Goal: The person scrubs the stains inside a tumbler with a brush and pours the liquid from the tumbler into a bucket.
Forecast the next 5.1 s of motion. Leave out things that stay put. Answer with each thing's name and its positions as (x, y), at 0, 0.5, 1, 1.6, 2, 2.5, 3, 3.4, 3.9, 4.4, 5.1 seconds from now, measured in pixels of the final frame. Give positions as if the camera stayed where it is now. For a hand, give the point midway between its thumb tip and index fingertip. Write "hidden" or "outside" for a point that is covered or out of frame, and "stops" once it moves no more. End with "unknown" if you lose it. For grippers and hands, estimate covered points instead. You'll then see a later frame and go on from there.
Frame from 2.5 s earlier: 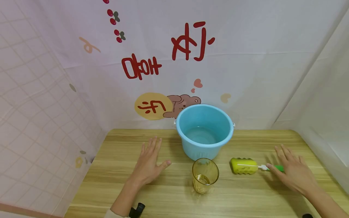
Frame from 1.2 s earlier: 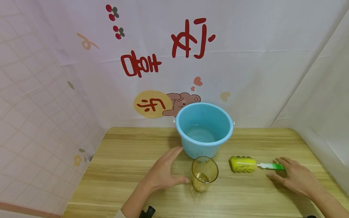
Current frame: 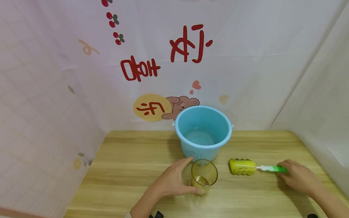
yellow sponge brush with green and white handle: (265, 168) (265, 168) (265, 168) (267, 168) (267, 169) (268, 168) (273, 166) (279, 163) (280, 158) (276, 155) (263, 152)
left hand: (198, 173) (202, 175) (205, 175) stops
right hand: (280, 173) (280, 173) (280, 174) (282, 174) (284, 176) (288, 176) (293, 174) (300, 171) (300, 164) (297, 161) (285, 154)

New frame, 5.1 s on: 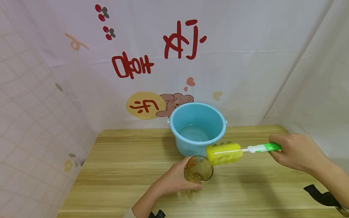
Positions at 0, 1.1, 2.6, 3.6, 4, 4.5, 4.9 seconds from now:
yellow sponge brush with green and white handle: (256, 148) (234, 148) (210, 159) (202, 164) (200, 161) (204, 158) (208, 160)
right hand: (277, 150) (258, 142) (224, 148) (211, 152) (206, 148) (212, 146) (219, 149)

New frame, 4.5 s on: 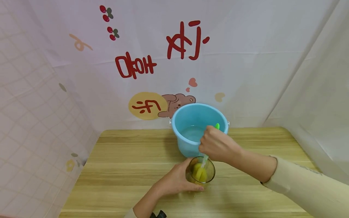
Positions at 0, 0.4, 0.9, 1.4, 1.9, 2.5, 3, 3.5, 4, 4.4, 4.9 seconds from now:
yellow sponge brush with green and white handle: (206, 159) (210, 160) (210, 165) (204, 167) (206, 159) (211, 159) (214, 162) (209, 164) (208, 157) (214, 155) (216, 159)
right hand: (214, 147) (221, 149) (224, 148) (217, 152) (216, 146) (225, 147) (230, 147) (228, 146) (225, 142) (231, 142) (235, 145)

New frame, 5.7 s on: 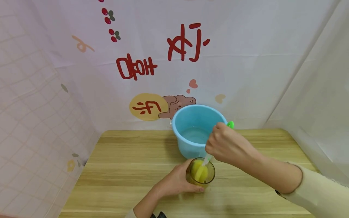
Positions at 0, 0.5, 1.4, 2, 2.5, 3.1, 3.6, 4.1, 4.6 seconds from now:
yellow sponge brush with green and white handle: (208, 157) (212, 153) (214, 162) (209, 158) (216, 151) (223, 154) (217, 155) (215, 150) (221, 145)
right hand: (227, 141) (228, 139) (238, 144) (233, 137) (237, 134) (246, 141) (240, 140) (236, 136) (242, 133)

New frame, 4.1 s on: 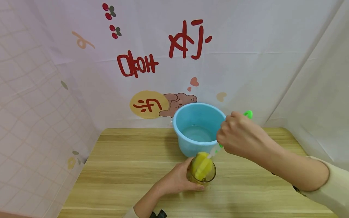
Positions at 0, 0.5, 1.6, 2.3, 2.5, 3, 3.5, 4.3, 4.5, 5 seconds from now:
yellow sponge brush with green and white handle: (217, 149) (223, 144) (240, 148) (248, 152) (250, 154) (259, 155) (270, 155) (267, 155) (265, 155) (264, 156)
right hand: (238, 134) (244, 131) (264, 141) (272, 151) (273, 153) (282, 157) (291, 160) (281, 164) (280, 164) (278, 165)

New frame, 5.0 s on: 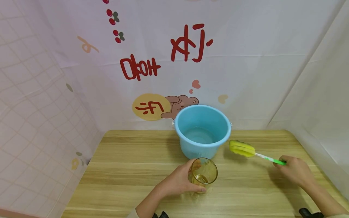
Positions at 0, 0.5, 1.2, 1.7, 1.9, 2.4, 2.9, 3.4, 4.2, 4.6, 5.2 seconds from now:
right hand: (280, 167) (276, 167) (274, 166) (274, 166) (276, 165) (271, 154) (266, 145) (257, 141) (243, 137) (240, 134) (231, 133)

